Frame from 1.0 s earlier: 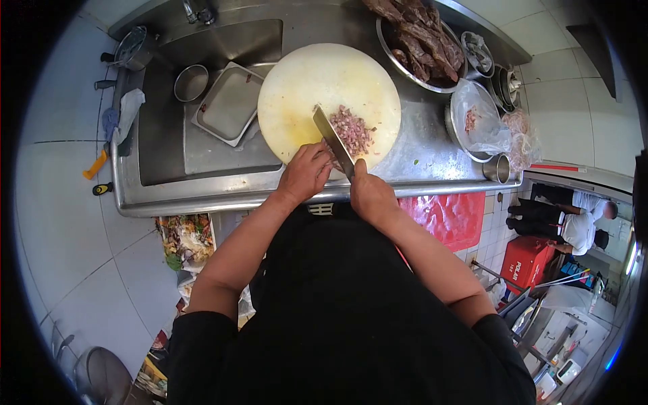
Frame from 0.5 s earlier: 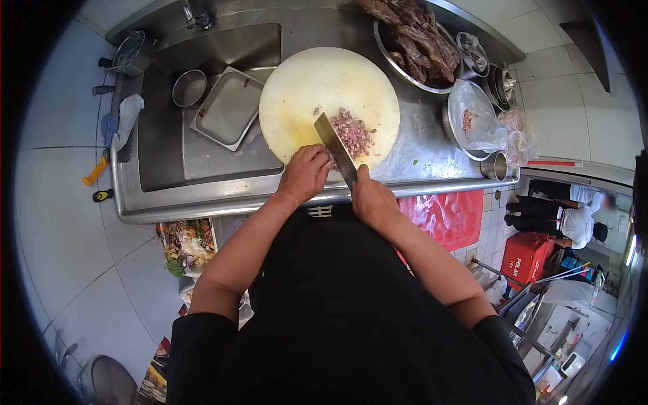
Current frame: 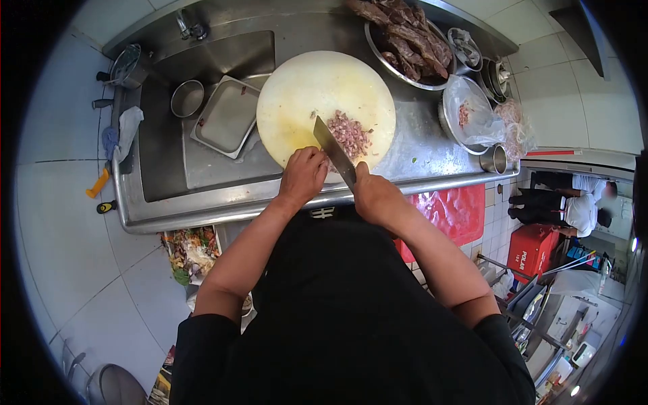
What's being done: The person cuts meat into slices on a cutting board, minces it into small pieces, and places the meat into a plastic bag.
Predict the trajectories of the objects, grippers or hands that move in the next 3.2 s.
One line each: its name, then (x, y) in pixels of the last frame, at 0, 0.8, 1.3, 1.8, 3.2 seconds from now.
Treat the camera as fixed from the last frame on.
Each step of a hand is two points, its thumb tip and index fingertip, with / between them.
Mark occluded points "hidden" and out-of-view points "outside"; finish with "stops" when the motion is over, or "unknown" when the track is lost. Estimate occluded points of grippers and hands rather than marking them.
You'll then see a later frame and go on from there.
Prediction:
steel cleaver: (335, 151) (331, 150) (332, 156) (330, 155) (382, 124)
right hand: (364, 188)/(365, 179) (353, 188)/(357, 179) (355, 196)/(359, 187) (356, 197)/(357, 185) (394, 167)/(394, 155)

